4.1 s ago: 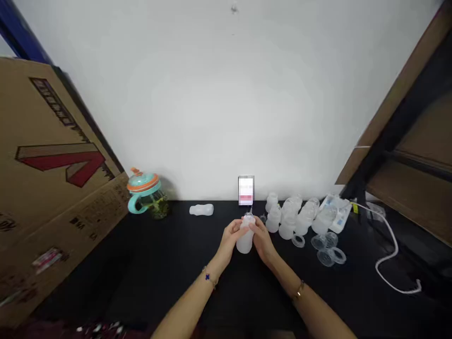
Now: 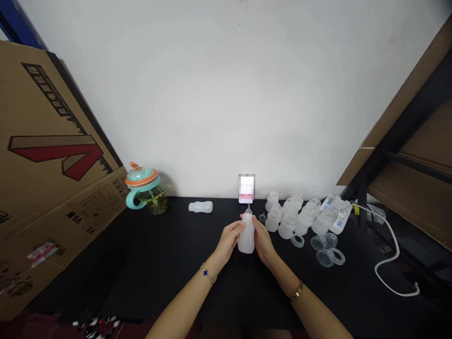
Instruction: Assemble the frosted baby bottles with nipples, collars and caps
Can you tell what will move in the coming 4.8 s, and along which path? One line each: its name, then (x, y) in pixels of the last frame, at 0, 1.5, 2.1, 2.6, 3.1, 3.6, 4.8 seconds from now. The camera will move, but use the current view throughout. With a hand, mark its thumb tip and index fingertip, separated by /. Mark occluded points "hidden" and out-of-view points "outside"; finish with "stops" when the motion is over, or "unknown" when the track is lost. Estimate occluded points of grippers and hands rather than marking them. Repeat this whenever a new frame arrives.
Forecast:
frosted baby bottle with nipple: (246, 234) (247, 236) (247, 236) (248, 236) (246, 235) (234, 226) (240, 232)
left hand: (245, 223)/(249, 222) (244, 223)/(248, 222) (246, 225)/(248, 224) (246, 225)/(248, 225) (245, 223)/(248, 223) (229, 215)/(234, 216) (235, 218)/(241, 218)
right hand: (254, 216)/(243, 215) (253, 217)/(244, 217) (253, 218)/(243, 217) (253, 218)/(242, 217) (253, 218)/(246, 217) (245, 228)/(240, 223) (319, 236)/(328, 232)

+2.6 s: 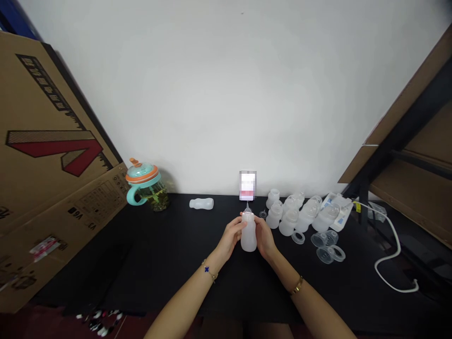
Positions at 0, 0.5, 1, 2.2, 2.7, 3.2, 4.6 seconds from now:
frosted baby bottle with nipple: (249, 233) (247, 232) (235, 222) (241, 229) (241, 228) (240, 227) (234, 222)
clear dome bottle cap: (325, 254) (325, 254) (325, 254) (321, 254) (306, 266) (291, 278) (247, 226)
clear dome bottle cap: (318, 239) (318, 239) (318, 239) (315, 240) (310, 247) (284, 270) hidden
clear dome bottle cap: (331, 237) (331, 237) (331, 237) hidden hidden (292, 259) (246, 215)
frosted collar ring: (338, 253) (338, 253) (338, 253) hidden hidden (309, 261) (254, 221)
left hand: (247, 222)/(249, 221) (246, 220)/(249, 220) (230, 211)/(235, 213) (236, 215)/(242, 215) (236, 215)/(242, 214) (235, 214)/(241, 214) (230, 210)/(235, 210)
right hand: (254, 215)/(243, 213) (254, 215)/(247, 214) (246, 225)/(241, 219) (320, 233)/(328, 229) (314, 244)/(316, 238) (287, 270)/(286, 260) (247, 220)/(249, 205)

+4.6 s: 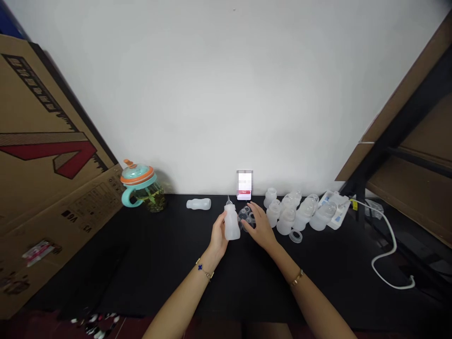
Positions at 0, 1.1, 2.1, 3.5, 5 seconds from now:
clear dome bottle cap: (244, 226) (246, 226) (248, 212) (247, 213) (256, 205)
left hand: (227, 210)/(232, 210) (230, 212)/(231, 213) (235, 215)/(237, 213) (234, 214)/(236, 212) unknown
right hand: (245, 219)/(247, 204) (247, 230)/(245, 214) (246, 217)/(249, 206) (246, 217)/(246, 206) (261, 207)/(254, 204)

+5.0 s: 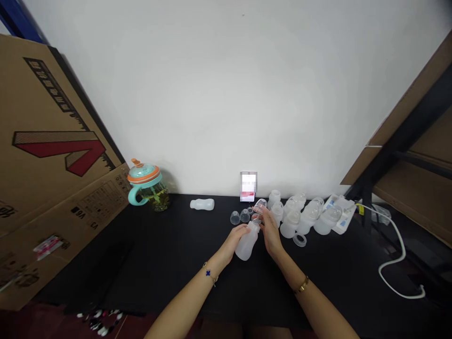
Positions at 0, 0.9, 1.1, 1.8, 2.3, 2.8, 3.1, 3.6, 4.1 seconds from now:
clear dome bottle cap: (260, 207) (252, 211) stops
right hand: (265, 209)/(257, 206) (254, 214)/(250, 208) (254, 214)/(250, 208) (253, 215)/(249, 208) stops

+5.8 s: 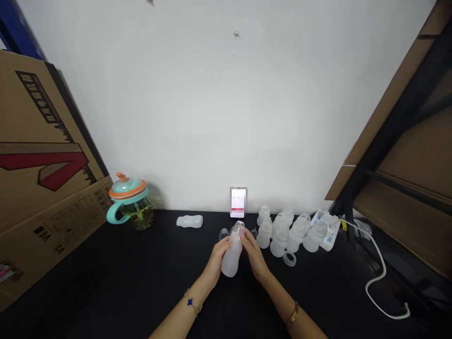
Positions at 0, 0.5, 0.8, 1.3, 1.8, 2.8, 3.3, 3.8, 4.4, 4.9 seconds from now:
frosted baby bottle with nipple: (232, 256) (233, 256) (235, 263) (236, 266) (235, 266) (235, 267) (235, 270) stops
clear dome bottle cap: (239, 230) (238, 229) (237, 233) (238, 235) (237, 235) (236, 236) (237, 238) stops
right hand: (242, 234)/(236, 228) (240, 237)/(236, 227) (245, 240)/(236, 233) (244, 241)/(234, 239) (244, 241)/(236, 239) (239, 243)/(235, 244) (237, 245)/(235, 244) stops

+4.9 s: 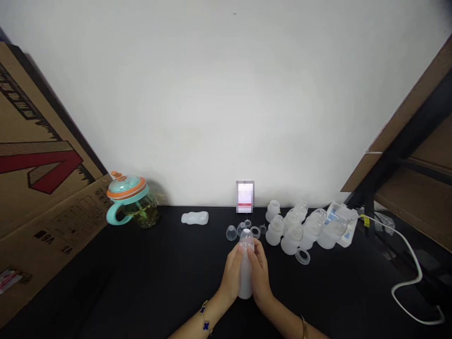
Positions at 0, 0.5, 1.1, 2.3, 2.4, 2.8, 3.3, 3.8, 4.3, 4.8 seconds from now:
left hand: (241, 245)/(247, 245) (244, 245)/(252, 242) (243, 246)/(252, 243) (244, 243)/(249, 258) (244, 243)/(249, 259) (243, 241)/(247, 261) (242, 245)/(248, 258) (239, 247)/(248, 255) (239, 247)/(245, 252) (239, 247)/(248, 250)

